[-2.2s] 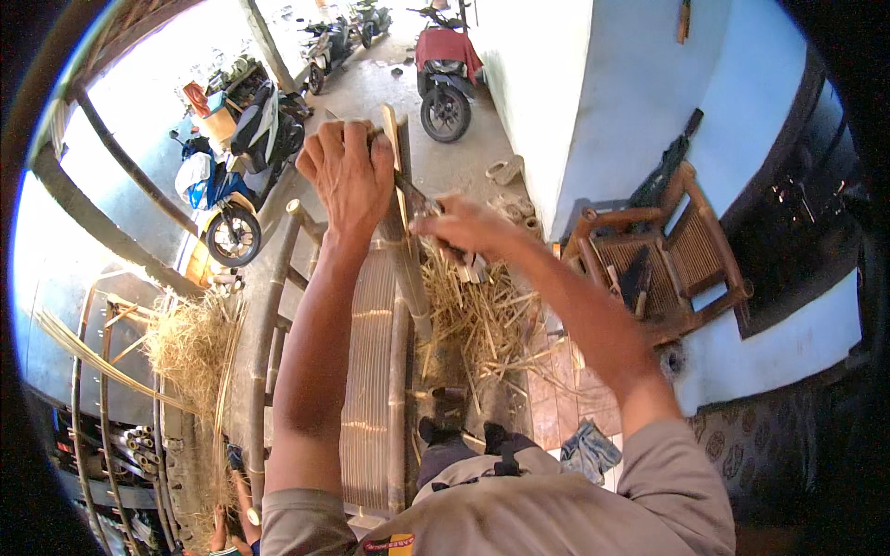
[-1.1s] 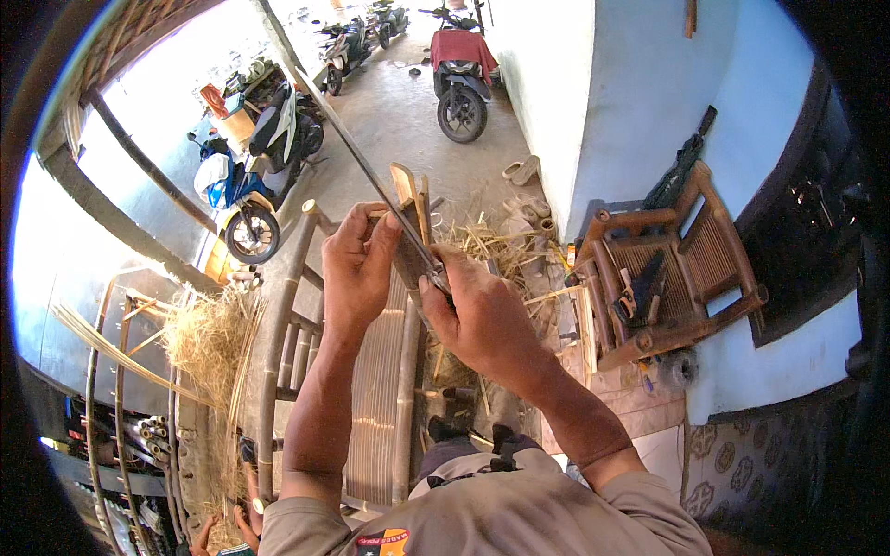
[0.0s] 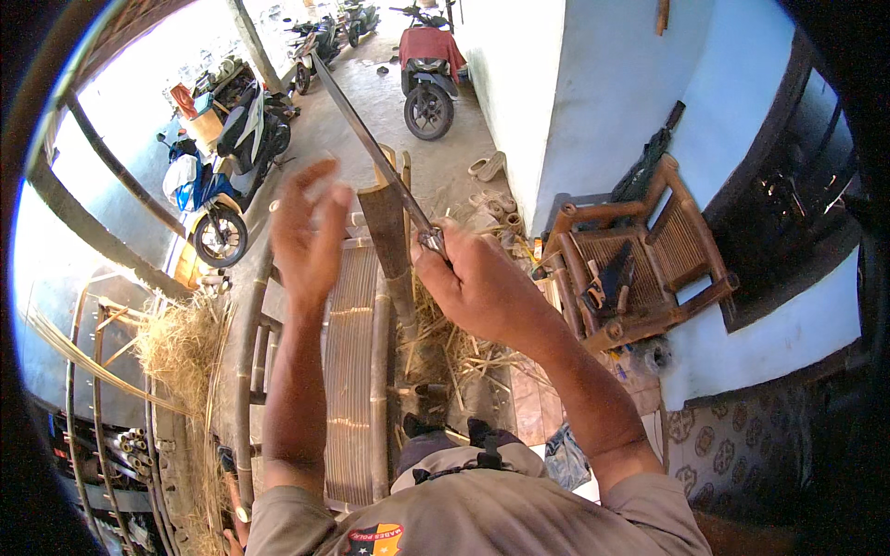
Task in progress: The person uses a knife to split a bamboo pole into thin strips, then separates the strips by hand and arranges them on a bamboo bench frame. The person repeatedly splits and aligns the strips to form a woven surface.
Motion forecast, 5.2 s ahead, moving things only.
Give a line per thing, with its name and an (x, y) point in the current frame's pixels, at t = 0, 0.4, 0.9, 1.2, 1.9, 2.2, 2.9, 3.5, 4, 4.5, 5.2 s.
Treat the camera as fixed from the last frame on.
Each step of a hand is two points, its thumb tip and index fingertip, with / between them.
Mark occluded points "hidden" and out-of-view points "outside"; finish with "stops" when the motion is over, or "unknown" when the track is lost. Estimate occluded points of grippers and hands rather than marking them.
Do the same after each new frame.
long steel knife: (389, 170) (416, 212) (419, 191) (423, 219) (425, 198) (388, 182) (352, 175) (373, 149) (374, 170) (402, 175) (417, 222)
split bamboo pole: (394, 250) (395, 265) (400, 251) (409, 257) (395, 249) (362, 240) (376, 235) (382, 211) (384, 231) (397, 240) (404, 249)
left hand: (343, 182)/(329, 166) (495, 133)/(494, 115) (446, 104)/(445, 76) (416, 175)/(400, 169) (403, 146)/(390, 150) (337, 164)/(331, 177) (352, 185)/(356, 196) (389, 231)/(389, 215) (290, 58)/(285, 30) (468, 119)/(468, 99) (404, 162)/(388, 170)
right hand: (418, 248)/(438, 259) (420, 253)/(430, 260) (436, 237)/(453, 239) (437, 266)/(453, 281) (455, 235)/(468, 233) (403, 269)/(413, 272) (389, 261)/(406, 248) (404, 240)/(419, 256) (402, 252)/(420, 267) (425, 248)/(449, 268) (433, 267)/(442, 273)

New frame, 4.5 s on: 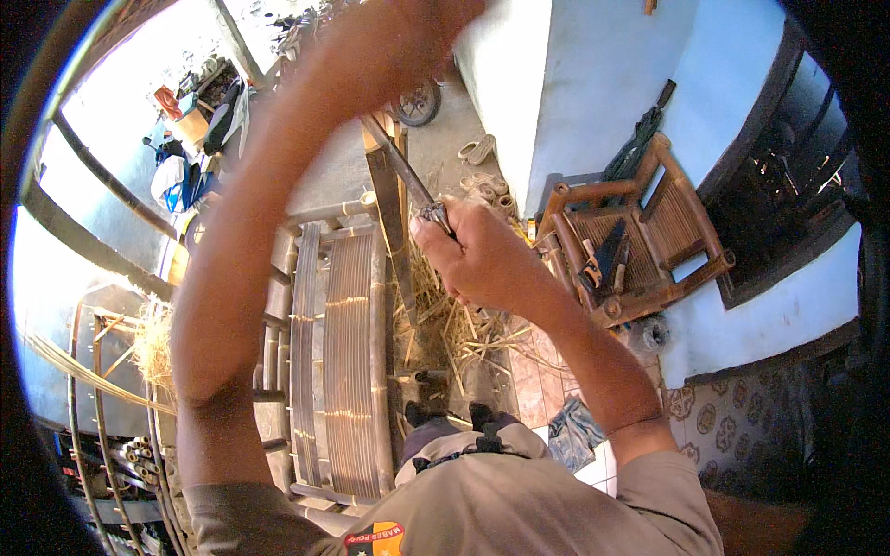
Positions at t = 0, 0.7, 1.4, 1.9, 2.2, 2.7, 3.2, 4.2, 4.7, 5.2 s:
long steel knife: (394, 156) (409, 206) (393, 270) (396, 232) (320, 201) (215, 242) (212, 266) (230, 201) (298, 206) (327, 223)
split bamboo pole: (391, 222) (398, 232) (323, 225) (283, 262) (295, 278) (273, 297) (276, 295) (278, 273) (309, 263) (304, 261)
left hand: (459, 97)/(458, 77) (394, 144)/(378, 152) (276, 150)/(276, 165) (196, 236)/(215, 219) (253, 223)/(206, 224) (232, 272)/(227, 272) (239, 286)/(235, 265) (111, 207)/(79, 203) (272, 121)/(245, 90) (261, 149)/(246, 181)
right hand: (420, 230)/(446, 249) (428, 250)/(437, 256) (440, 326)/(451, 324) (426, 300)/(437, 303) (373, 289)/(382, 278) (294, 301)/(301, 280) (293, 308)/(301, 282) (292, 247)/(327, 239) (333, 231)/(342, 215) (355, 245)/(365, 234)

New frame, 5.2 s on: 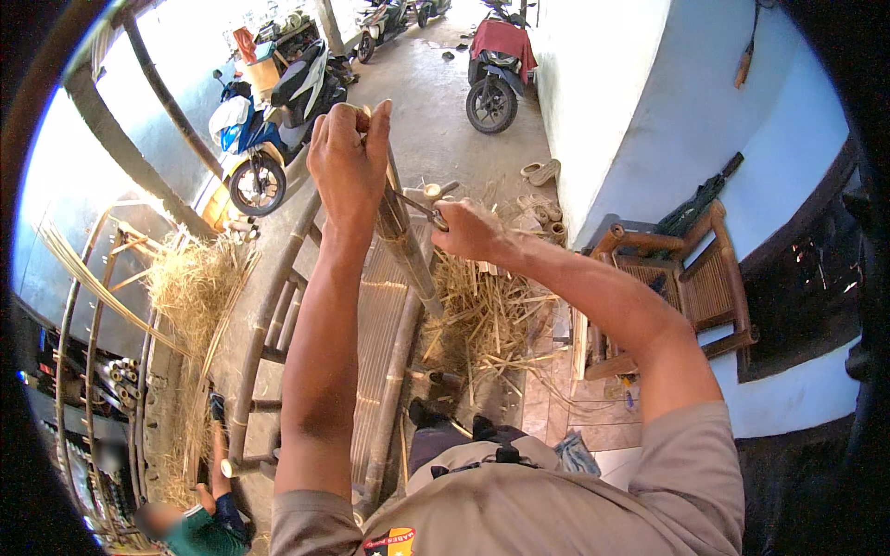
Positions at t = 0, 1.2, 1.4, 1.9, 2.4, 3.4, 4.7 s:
long steel knife: (410, 203) (374, 157) (340, 160) (328, 176) (380, 153) (429, 198) (437, 215)
split bamboo pole: (399, 234) (376, 235) (381, 248) (384, 241) (398, 233) (412, 248) (407, 224)
left hand: (387, 107)/(360, 134) (337, 182)/(331, 172) (352, 197)/(343, 197) (353, 202)/(349, 199) (413, 227)/(351, 174) (488, 109)/(471, 53) (408, 94)/(385, 111)
right hand: (434, 232)/(444, 224) (432, 263)/(445, 256) (407, 253)/(422, 242) (406, 261)/(425, 240) (431, 238)/(459, 243) (458, 239)/(467, 240) (462, 235)/(471, 226)

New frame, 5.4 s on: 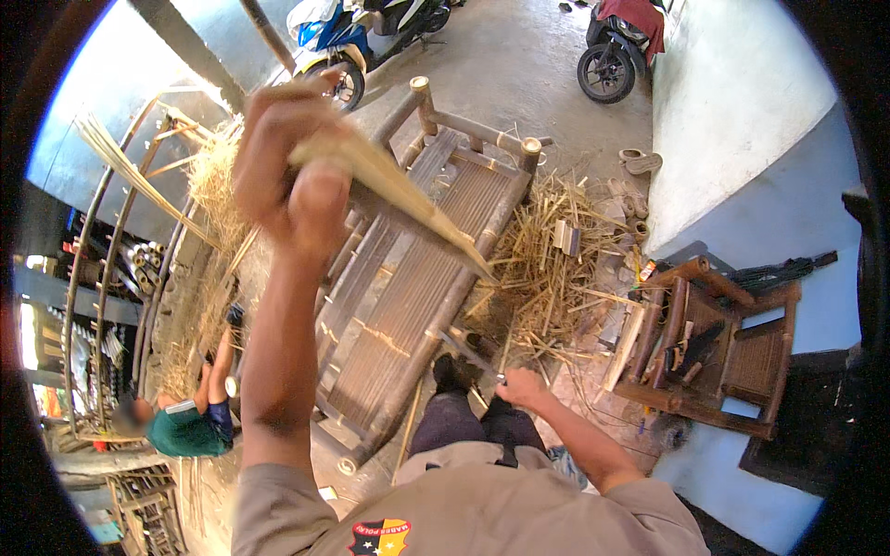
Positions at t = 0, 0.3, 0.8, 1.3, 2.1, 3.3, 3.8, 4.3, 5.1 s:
long steel knife: (476, 361) (408, 350) (375, 331) (405, 313) stops
split bamboo pole: (396, 195) (368, 263) (355, 310) (323, 265) (438, 169) (408, 175) (386, 197) (407, 186) (371, 179)
dark bamboo strip: hidden hidden hidden hidden hidden hidden (426, 168) (436, 159) (524, 216)
left hand: (329, 157)/(329, 139) (190, 338)/(171, 263) (149, 343)/(145, 294) (171, 284)/(181, 252) (310, 111)/(305, 78) (408, 126)/(413, 122) (378, 140)/(378, 148) (386, 110)/(392, 114) (365, 136)/(363, 157)
right hand: (500, 386)/(512, 381) (431, 362)/(435, 354) (417, 337)/(415, 326) (451, 282)/(470, 270) (455, 196)/(464, 208) (407, 85)/(409, 101) (400, 69)/(403, 99) (405, 162)/(422, 162) (514, 88)/(523, 112)

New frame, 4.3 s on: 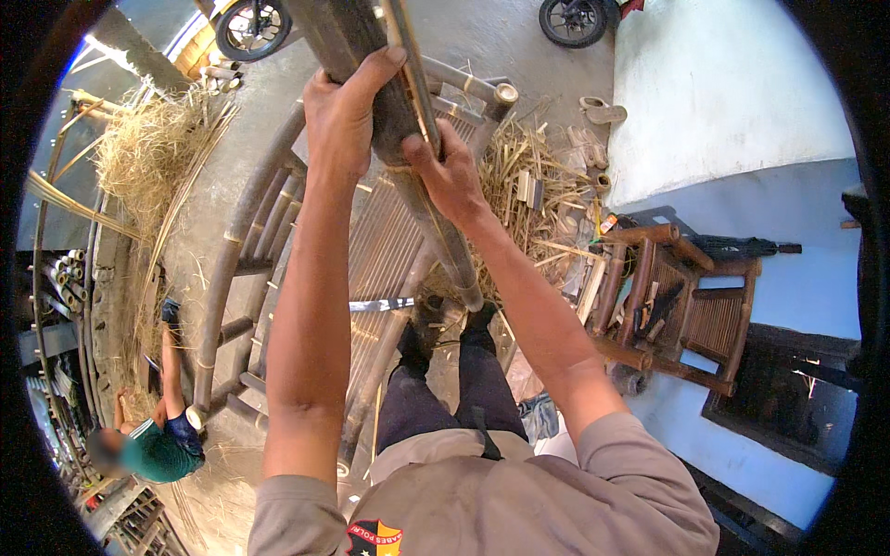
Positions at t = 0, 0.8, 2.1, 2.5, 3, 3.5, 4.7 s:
split bamboo pole: (410, 174) (403, 202) (384, 159) (286, 250) (342, 184) (401, 121) (415, 101)
dark bamboo strip: (421, 118) (526, 195) (524, 223) stops
dark bamboo strip: hidden hidden (405, 137) (505, 132) (464, 111) (437, 111) (471, 127)
left hand: (393, 54)/(392, 60) (392, 114)/(378, 152) (311, 41)/(349, 75) (153, 229)/(210, 220) (239, 105)/(289, 104) (361, 27)/(387, 36) (380, 15)/(399, 35)
right hand: (406, 137)/(416, 128) (541, 40)/(536, 67) outside/(368, 36) outside outside (410, 32)/(415, 50) outside/(389, 17)

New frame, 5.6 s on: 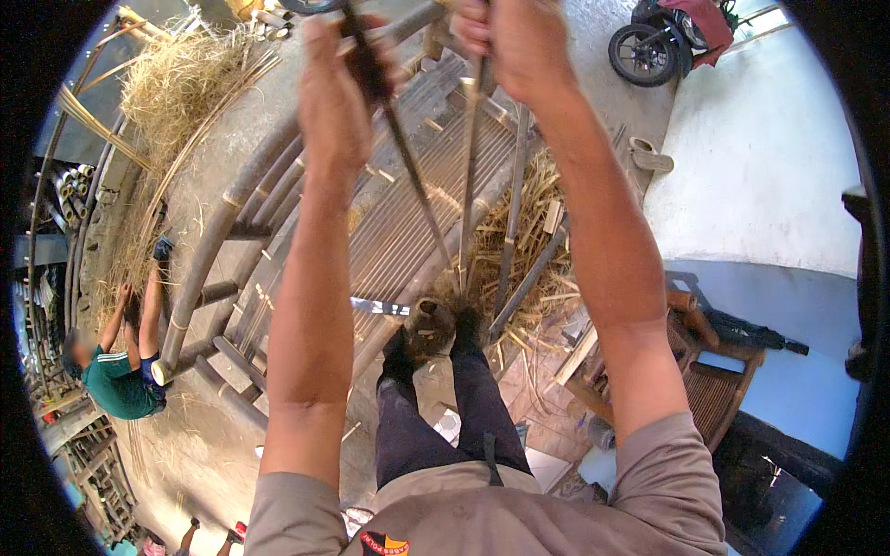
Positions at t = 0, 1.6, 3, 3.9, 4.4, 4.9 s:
split bamboo pole: (406, 153) (329, 171) (315, 304) (319, 196) (327, 197) (316, 182)
left hand: (309, 36)/(377, 36) (362, 213)/(373, 209) (283, 350)/(270, 357) (296, 230)/(283, 245) (301, 234)/(286, 246) (287, 227)/(272, 235)
right hand: outside (361, 192)/(363, 195) (324, 296)/(347, 267) (414, 260)/(425, 241) stops

